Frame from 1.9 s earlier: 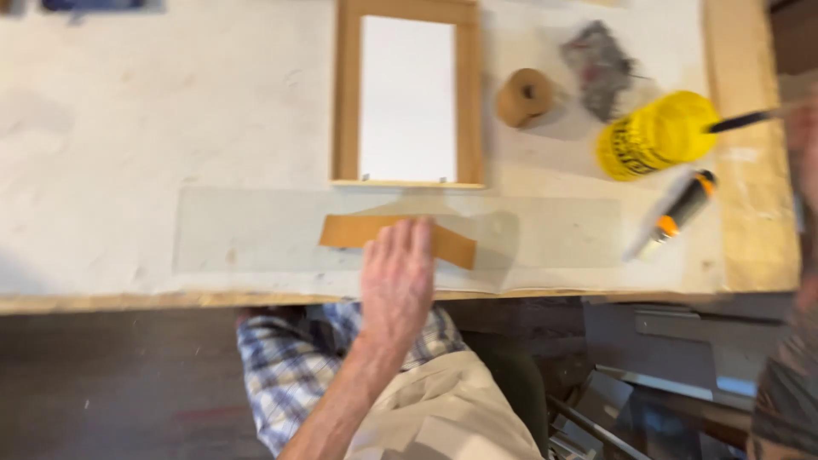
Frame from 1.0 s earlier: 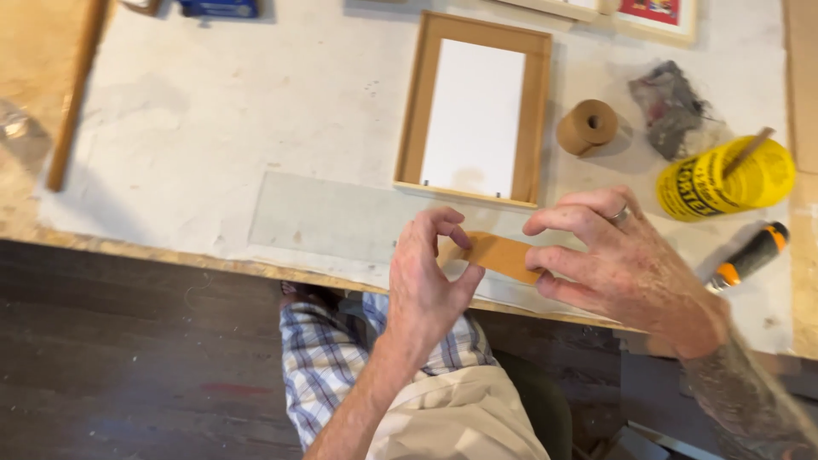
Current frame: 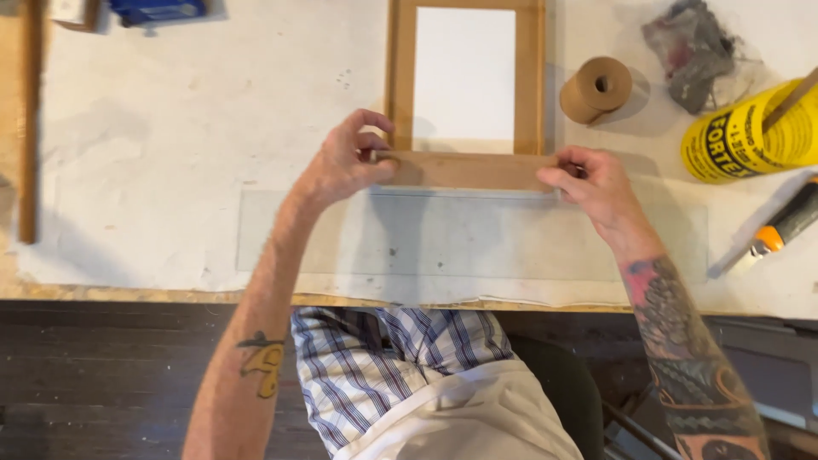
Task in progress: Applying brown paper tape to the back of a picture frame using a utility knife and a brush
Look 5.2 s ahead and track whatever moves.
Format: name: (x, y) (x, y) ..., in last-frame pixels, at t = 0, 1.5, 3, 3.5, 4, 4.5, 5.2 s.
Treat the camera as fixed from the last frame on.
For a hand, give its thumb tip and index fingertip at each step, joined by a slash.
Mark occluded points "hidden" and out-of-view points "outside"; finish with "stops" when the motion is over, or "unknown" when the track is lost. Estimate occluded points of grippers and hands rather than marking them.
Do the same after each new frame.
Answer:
left hand: (392, 174)/(390, 131) (397, 178)/(390, 138) (397, 178)/(391, 139) (392, 168)/(390, 142) (388, 176)/(391, 142) (385, 193)/(381, 173) (381, 178)/(380, 184)
right hand: (540, 173)/(547, 172) (532, 191)/(542, 177) (543, 188)/(556, 167) stops

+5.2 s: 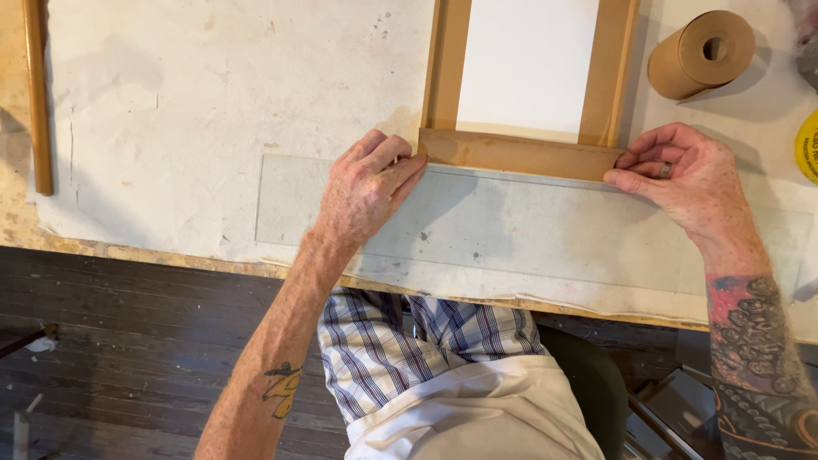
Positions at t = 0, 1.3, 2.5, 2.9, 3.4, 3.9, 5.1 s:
left hand: (421, 154)/(418, 161) (423, 159)/(418, 169) (438, 164)/(439, 172) (448, 167)/(449, 175) (432, 169)/(426, 168) (421, 140)/(418, 115) (410, 164)/(404, 146)
right hand: (609, 180)/(631, 153) (617, 179)/(632, 156) (471, 210)/(463, 189) (471, 206)/(469, 187) (583, 220)/(592, 201) (642, 163)/(649, 138) (624, 138)/(653, 111)

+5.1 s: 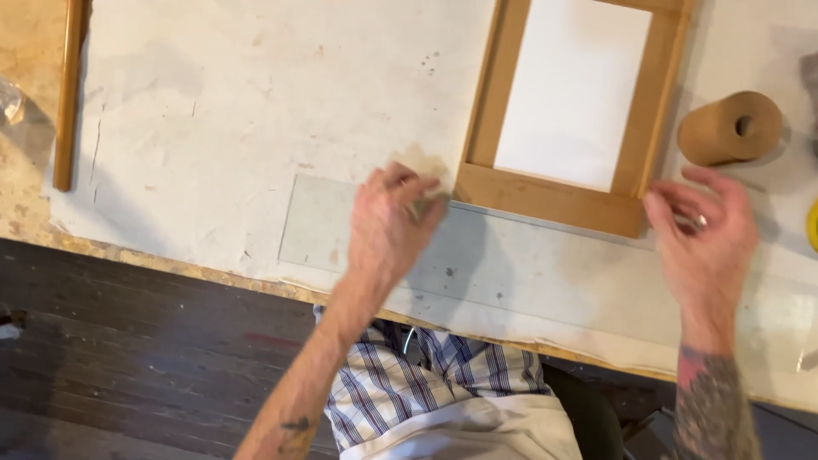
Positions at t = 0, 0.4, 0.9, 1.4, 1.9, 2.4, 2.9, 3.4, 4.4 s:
left hand: (443, 195)/(439, 177) (457, 203)/(451, 197) (455, 199)/(453, 198) (451, 202)/(454, 191) (452, 199)/(457, 189) (452, 201)/(456, 190) (452, 201)/(455, 192) (449, 203)/(453, 192) (435, 231)/(455, 200)
right hand: (655, 195)/(686, 174) (644, 224)/(676, 201) (654, 223)/(676, 206) (641, 202)/(670, 190) (640, 201)/(662, 191) (642, 194)/(662, 188) (642, 202)/(661, 193) (632, 223)/(657, 198) (561, 274)/(576, 215)

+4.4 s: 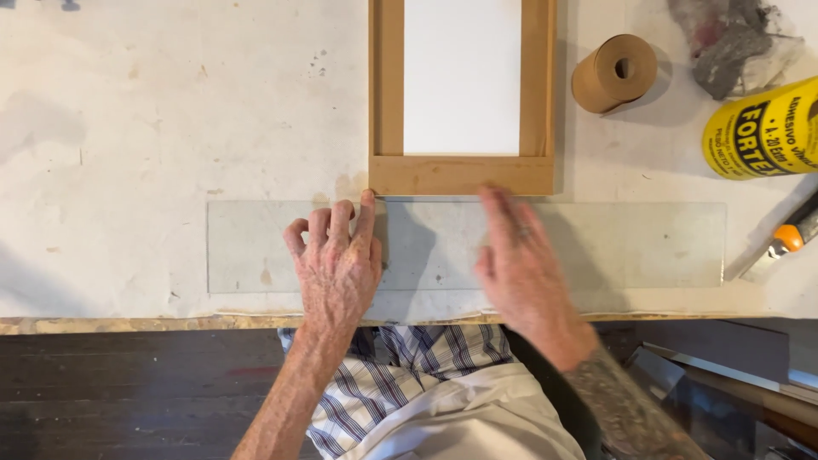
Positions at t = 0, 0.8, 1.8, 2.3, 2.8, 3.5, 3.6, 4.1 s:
strip of brown paper tape: (460, 175) (494, 178) stops
black and orange utility knife: (790, 238) (790, 238) (548, 254) (425, 263) (413, 260) (411, 263) (413, 265) (423, 306)
left hand: (357, 232)/(368, 198) (358, 85)/(345, 52) (372, 207)/(366, 183) (396, 206)/(381, 153) (389, 194)/(367, 168) (381, 186)/(365, 168) (380, 186)/(365, 169) (385, 198)/(370, 165)
right hand: (487, 246)/(485, 187) (563, 86)/(549, 66) unknown

